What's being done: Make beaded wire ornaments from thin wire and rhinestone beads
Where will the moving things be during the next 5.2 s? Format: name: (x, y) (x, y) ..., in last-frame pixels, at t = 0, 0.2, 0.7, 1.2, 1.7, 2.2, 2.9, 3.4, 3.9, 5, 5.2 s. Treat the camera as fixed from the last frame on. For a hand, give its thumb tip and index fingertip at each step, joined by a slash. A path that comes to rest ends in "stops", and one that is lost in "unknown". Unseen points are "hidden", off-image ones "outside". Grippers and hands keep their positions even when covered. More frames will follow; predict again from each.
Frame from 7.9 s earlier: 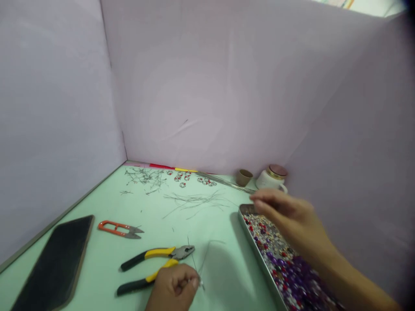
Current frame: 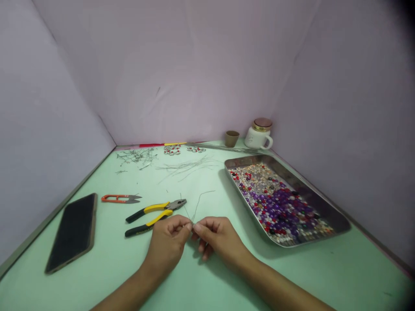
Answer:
thin wire strand with beads: (193, 224) (194, 224) (196, 230) (197, 236) (193, 231) (194, 232) (196, 229) (190, 242) (185, 282) (194, 236) (194, 235)
left hand: (192, 225)/(193, 236) (192, 226)/(194, 237) (195, 229)/(195, 237) (195, 234)/(193, 239) (190, 229)/(189, 234) (195, 234)/(192, 237) (188, 231)/(185, 240) (176, 215)/(178, 205) (182, 230)/(177, 240) (189, 235)/(195, 234) (189, 235)/(194, 240)
right hand: (193, 225)/(193, 236) (193, 225)/(196, 238) (197, 229)/(197, 242) (197, 241)/(199, 251) (194, 234)/(191, 240) (193, 237)/(194, 246) (197, 231)/(195, 236) (189, 246)/(193, 256) (186, 287)/(192, 304) (195, 237)/(196, 245) (193, 236)/(195, 242)

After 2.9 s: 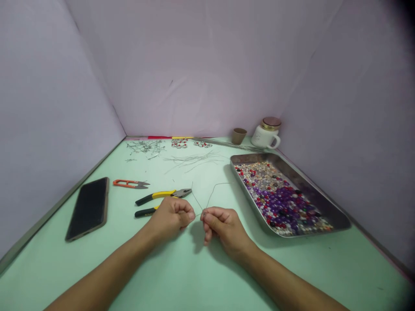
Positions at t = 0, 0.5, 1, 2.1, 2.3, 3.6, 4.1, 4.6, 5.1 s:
thin wire strand with beads: (202, 213) (195, 224) (191, 255) (200, 219) (200, 218) (200, 217) (203, 212) (201, 215) (201, 211)
left hand: (194, 215)/(191, 223) (185, 198)/(186, 190) (189, 212)/(185, 219) (195, 218)/(200, 217) (195, 218)/(199, 223) (193, 214)/(198, 219) (189, 214)/(194, 220) (195, 228)/(195, 238) (185, 202)/(191, 204)
right hand: (202, 214)/(200, 220) (195, 228)/(197, 236) (191, 260)/(195, 275) (201, 219)/(201, 227) (199, 218)/(199, 225) (200, 220)/(201, 228) (205, 216)/(205, 227) (208, 225)/(200, 229) (200, 213)/(201, 219)

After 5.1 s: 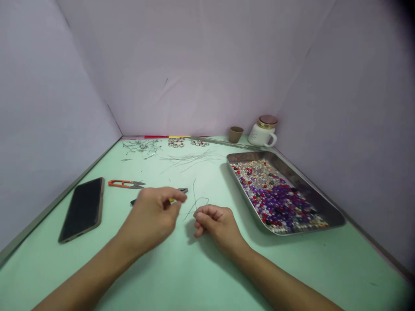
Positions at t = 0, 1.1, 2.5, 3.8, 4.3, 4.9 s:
thin wire strand with beads: (196, 210) (197, 225) (197, 211) (198, 218) (208, 202) (199, 207)
left hand: (178, 202)/(185, 204) (192, 221)/(188, 225) (185, 194)/(186, 194) (185, 215)/(192, 222) (193, 218)/(203, 210) (200, 210)/(197, 213)
right hand: (195, 212)/(196, 218) (197, 228)/(196, 238) (197, 216)/(197, 226) (200, 225)/(198, 224) (210, 203)/(208, 197) (206, 209)/(202, 194)

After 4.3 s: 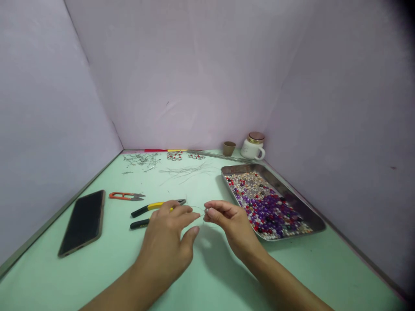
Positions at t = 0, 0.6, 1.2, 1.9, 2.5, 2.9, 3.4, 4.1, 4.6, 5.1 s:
thin wire strand with beads: (205, 210) (197, 215) (198, 219) (196, 218) (193, 215) (179, 199) (192, 211) (195, 216) (222, 186) (221, 180)
left hand: (192, 225)/(201, 217) (198, 218)/(196, 221) (198, 223)/(196, 226) (198, 221)/(191, 222) (195, 218)/(188, 220) (182, 203)/(172, 210) (194, 214)/(187, 221) (188, 220)/(191, 226) (155, 216)/(166, 207) (156, 220)/(163, 218)
right hand: (206, 211)/(204, 206) (203, 216)/(200, 204) (199, 222)/(196, 215) (201, 220)/(203, 229) (202, 223)/(205, 230) (225, 245)/(227, 252) (236, 186)/(233, 188) (195, 211)/(198, 218) (222, 181)/(222, 182) (222, 178)/(221, 180)

